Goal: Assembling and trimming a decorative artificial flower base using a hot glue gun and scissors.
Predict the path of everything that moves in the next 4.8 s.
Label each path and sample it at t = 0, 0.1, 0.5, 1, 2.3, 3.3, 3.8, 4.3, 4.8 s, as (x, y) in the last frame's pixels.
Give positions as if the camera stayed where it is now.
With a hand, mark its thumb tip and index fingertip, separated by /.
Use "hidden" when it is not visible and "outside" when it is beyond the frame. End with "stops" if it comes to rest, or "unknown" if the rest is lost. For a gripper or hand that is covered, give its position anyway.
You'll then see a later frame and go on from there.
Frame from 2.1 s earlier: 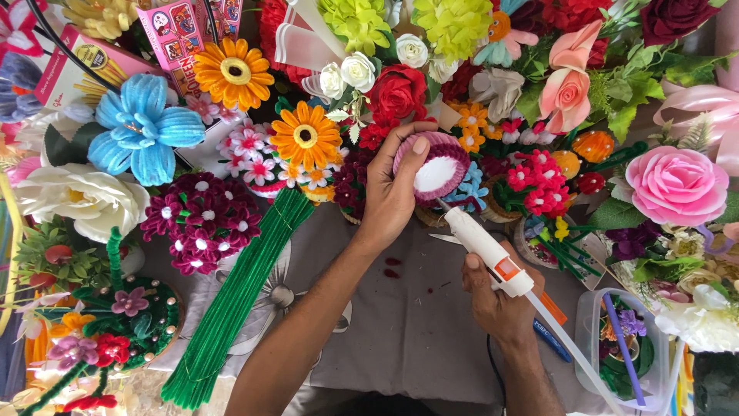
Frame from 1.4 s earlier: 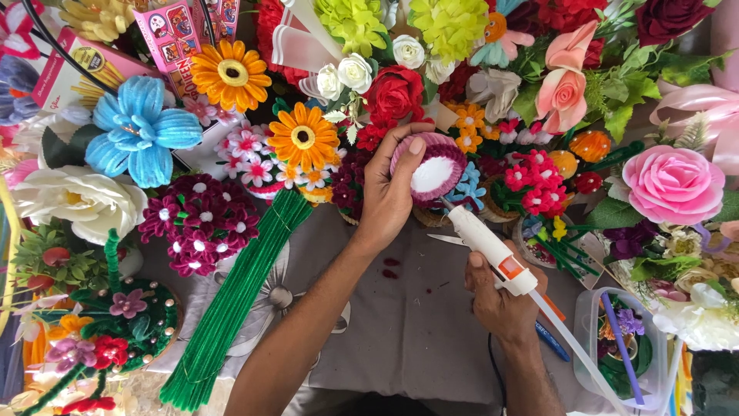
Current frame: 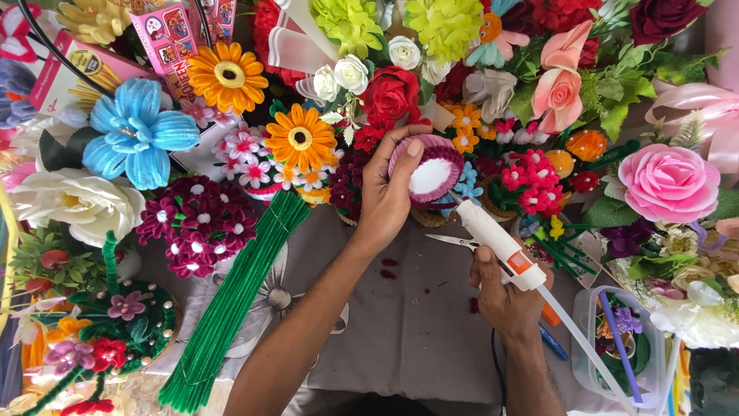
white hot glue gun: (501, 246) (502, 246) (505, 246) (509, 244) (517, 242) (520, 240) (522, 241) (523, 240) (546, 241)
left hand: (416, 146)/(432, 133) (416, 146)/(432, 134) (420, 144)/(432, 128) (421, 146)/(435, 127) (431, 150)/(443, 134) (434, 153)/(446, 137) stops
right hand: (479, 251)/(474, 253) (480, 250)/(474, 257) (478, 244)/(474, 272) (485, 243)/(477, 275) (494, 239)/(483, 261) (497, 236)/(485, 263) (499, 236)/(485, 261) (499, 239)/(486, 256) (524, 244)/(504, 246)

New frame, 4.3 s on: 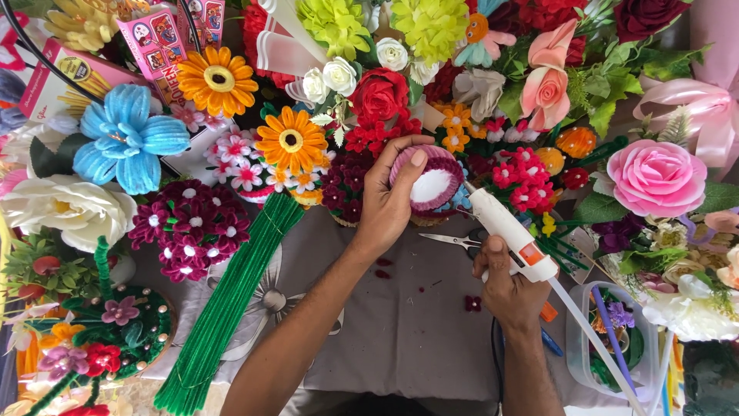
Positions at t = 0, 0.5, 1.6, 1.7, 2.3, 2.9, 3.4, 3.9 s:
pink pipe-cleaner flower pot with maroon rim: (427, 179) (427, 178) (399, 193) (401, 197) (418, 199) (414, 206) (418, 211) (420, 213)
white hot glue gun: (513, 237) (536, 238) (417, 300) stops
left hand: (426, 155)/(437, 139) (424, 152)/(438, 136) (368, 157)/(410, 152) (371, 157)/(412, 158) (390, 155)/(428, 163) (390, 188)/(410, 167) (401, 190)/(416, 174) (402, 187)/(423, 181)
right hand: (490, 237)/(478, 254) (515, 241)/(495, 244) (399, 310)/(410, 338) (397, 312)/(409, 339) (429, 294)/(449, 310) (446, 239)/(431, 251) (451, 233)/(445, 247) (450, 239)/(449, 239)

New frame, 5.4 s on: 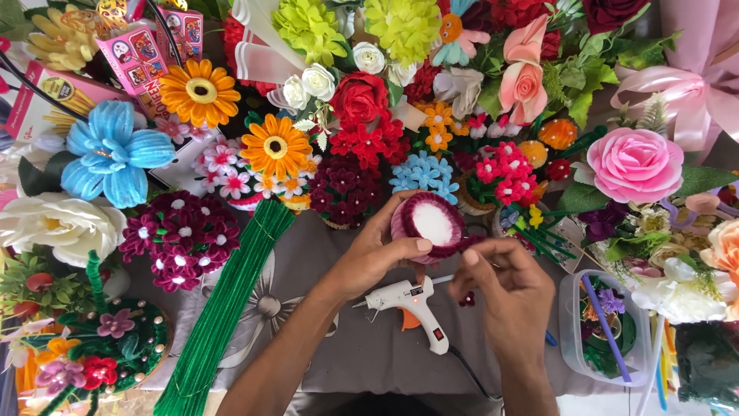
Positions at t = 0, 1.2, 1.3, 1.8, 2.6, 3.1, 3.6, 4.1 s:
pink pipe-cleaner flower pot with maroon rim: (427, 226) (417, 229) (417, 229) (415, 230) (413, 233) (413, 233) (415, 237) (416, 239)
left hand: (431, 246)/(432, 201) (416, 218)/(431, 213) (419, 221)/(428, 213) (418, 215)/(429, 224) (413, 207)/(425, 238) (411, 205)/(424, 242) (413, 206)/(425, 259) (415, 208)/(427, 260)
right hand: (468, 251)/(467, 257) (449, 265)/(449, 242) (449, 264)/(449, 239) (445, 260)/(438, 235) (441, 273)/(439, 247) (449, 264)/(437, 242) (450, 264)/(434, 250) (448, 264)/(431, 251)

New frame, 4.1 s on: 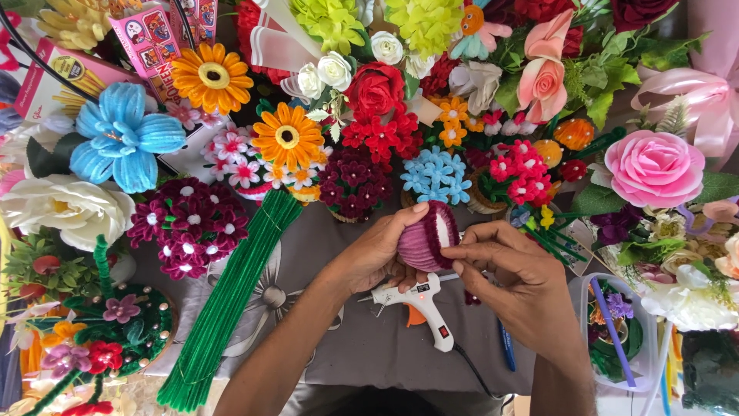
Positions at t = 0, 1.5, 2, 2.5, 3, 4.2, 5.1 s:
pink pipe-cleaner flower pot with maroon rim: (428, 237) (427, 232) (428, 232) (432, 233) (431, 230) (436, 227) (444, 222)
left hand: (428, 205)/(437, 258) (420, 197)/(436, 256) (421, 195)/(438, 256) (427, 209)/(449, 230) (437, 222)/(447, 217) (458, 258)/(434, 194) (459, 253)/(445, 205)
right hand: (460, 264)/(444, 250) (453, 268)/(448, 248) (454, 264)/(448, 246) (458, 264)/(460, 237) (452, 259)/(457, 233) (461, 251)/(466, 227) (463, 244)/(474, 222)

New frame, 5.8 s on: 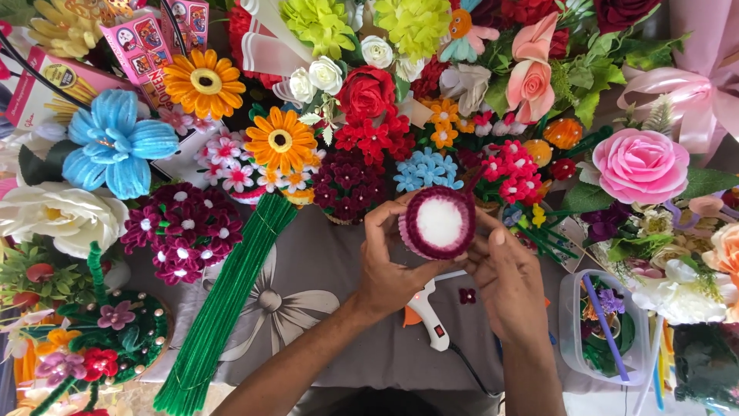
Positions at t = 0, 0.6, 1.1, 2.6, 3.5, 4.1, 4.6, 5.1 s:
pink pipe-cleaner flower pot with maroon rim: (438, 223) (444, 254) (443, 254) (435, 256) (439, 268) (440, 269) (441, 268) (435, 261)
left hand: (459, 263)/(406, 206) (438, 233)/(455, 216) (444, 237)/(450, 217) (445, 234)/(448, 224) (453, 248)/(457, 236) (451, 244)/(459, 235) stops
right hand: (496, 234)/(465, 207) (467, 261)/(468, 222) (463, 243)/(466, 230) (456, 247)/(457, 236) (462, 252)/(456, 238) (462, 257)/(454, 242) (461, 262)/(454, 235) (457, 256)/(454, 230)

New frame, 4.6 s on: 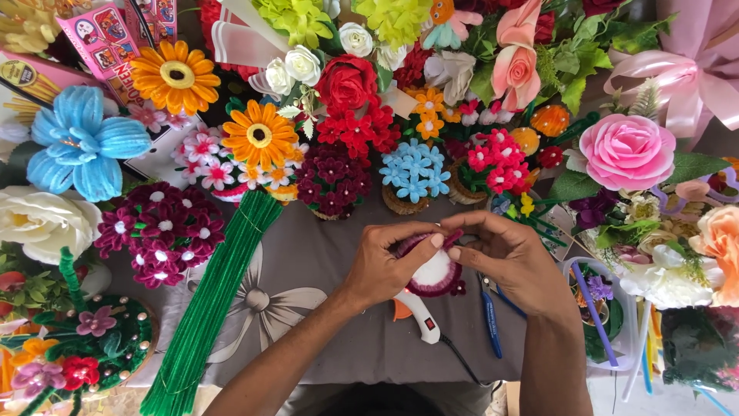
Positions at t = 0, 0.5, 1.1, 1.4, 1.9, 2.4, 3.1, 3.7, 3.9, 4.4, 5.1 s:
pink pipe-cleaner flower pot with maroon rim: (428, 262) (423, 255) (419, 252) (418, 252) (418, 253) (427, 235) (430, 238) (448, 239) (435, 214) (431, 211) (436, 214)
left hand: (441, 237)/(446, 229) (439, 233)/(443, 224) (437, 233)/(440, 220) (438, 237)/(440, 221) (438, 237)/(437, 221) (412, 208)/(423, 194) (421, 210)/(429, 197) (452, 253)/(446, 202) (442, 243)/(429, 208) (436, 238)/(425, 210) (441, 243)/(439, 214)
right hand: (449, 255)/(441, 228) (444, 250)/(441, 223) (440, 248)/(438, 222) (438, 245)/(439, 221) (440, 250)/(442, 221) (452, 236)/(455, 204) (456, 226)/(454, 214) (469, 228)/(469, 211) (516, 248)/(508, 222) (447, 245)/(461, 235) (457, 234)/(459, 224)

